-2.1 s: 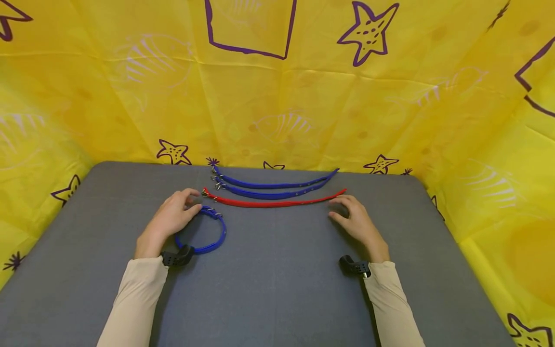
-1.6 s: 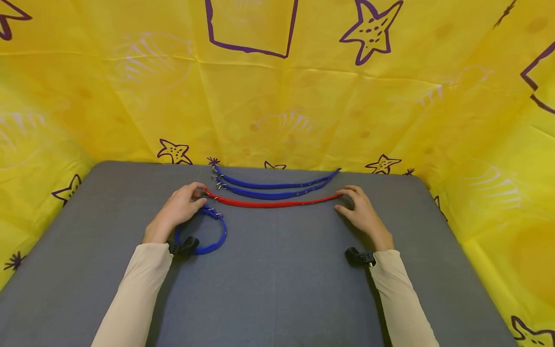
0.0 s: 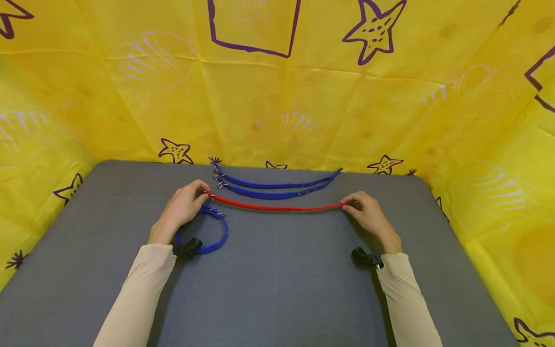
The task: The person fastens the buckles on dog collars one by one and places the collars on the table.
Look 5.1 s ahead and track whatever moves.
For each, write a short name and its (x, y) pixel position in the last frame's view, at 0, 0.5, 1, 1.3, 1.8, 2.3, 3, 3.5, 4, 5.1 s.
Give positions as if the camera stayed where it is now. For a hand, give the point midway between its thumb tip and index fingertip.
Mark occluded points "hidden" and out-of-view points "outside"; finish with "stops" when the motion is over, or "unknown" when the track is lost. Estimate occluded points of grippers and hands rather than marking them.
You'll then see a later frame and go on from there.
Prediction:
red dog collar: (276, 209) (278, 218) (279, 221) (280, 221) (281, 222) (280, 224) (284, 239) (284, 239) (280, 240) (276, 243)
left hand: (203, 193) (205, 192) (207, 190) (210, 191) (214, 190) (223, 191) (236, 201) (241, 202) (241, 198) (239, 197)
right hand: (341, 206) (340, 207) (342, 202) (343, 199) (347, 186) (332, 190) (329, 196) (323, 199) (316, 202) (305, 208)

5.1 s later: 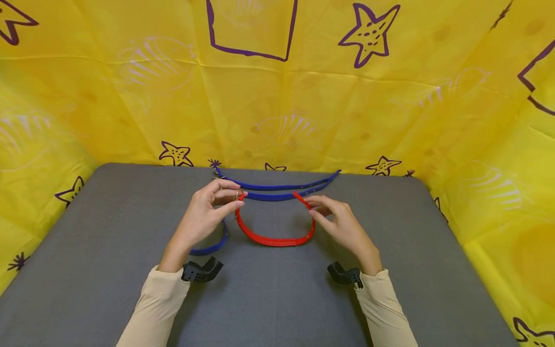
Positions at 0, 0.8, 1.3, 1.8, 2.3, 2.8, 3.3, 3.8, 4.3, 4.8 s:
left hand: (238, 198) (249, 208) (253, 214) (258, 217) (259, 220) (261, 223) (264, 225) (266, 227) (265, 226) (259, 224)
right hand: (303, 209) (295, 216) (286, 223) (283, 224) (281, 227) (279, 229) stops

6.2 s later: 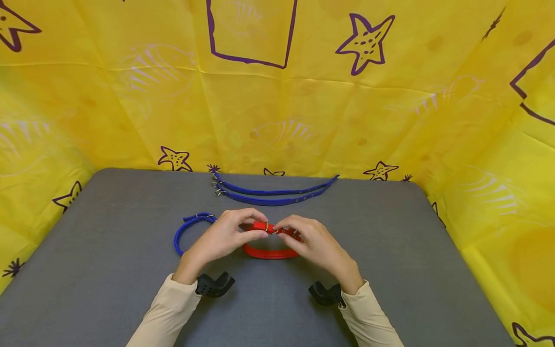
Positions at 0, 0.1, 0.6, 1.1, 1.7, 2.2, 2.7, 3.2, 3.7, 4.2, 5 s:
left hand: (265, 232) (264, 231) (266, 234) (258, 228) (262, 229) (260, 230) (256, 228) (254, 236) (256, 235) (262, 235) (259, 232)

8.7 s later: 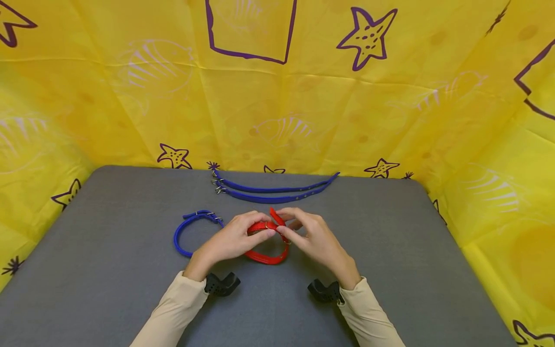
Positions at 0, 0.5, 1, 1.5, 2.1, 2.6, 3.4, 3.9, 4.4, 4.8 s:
red dog collar: (265, 259) (263, 258) (261, 254) (260, 254) (259, 254) (260, 254) (262, 251) (266, 250) (262, 250) (260, 248)
left hand: (272, 232) (268, 229) (268, 225) (270, 227) (268, 227) (266, 226) (263, 218) (259, 218) (250, 212) (244, 211)

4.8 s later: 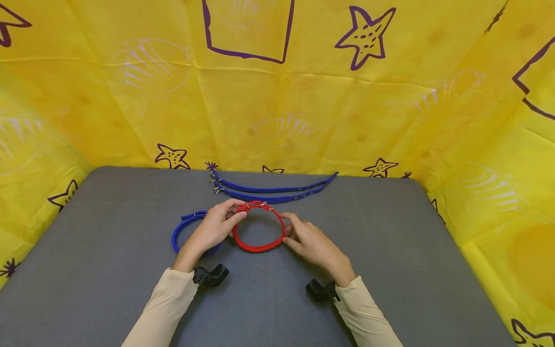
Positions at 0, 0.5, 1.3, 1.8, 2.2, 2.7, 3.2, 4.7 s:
red dog collar: (258, 249) (258, 250) (249, 255) (243, 257) stops
left hand: (242, 212) (240, 211) (234, 219) (230, 219) (228, 212) (224, 208) (218, 198) (214, 190)
right hand: (277, 230) (277, 230) (269, 235) (264, 242) (273, 235) (287, 226) (301, 212) (314, 198)

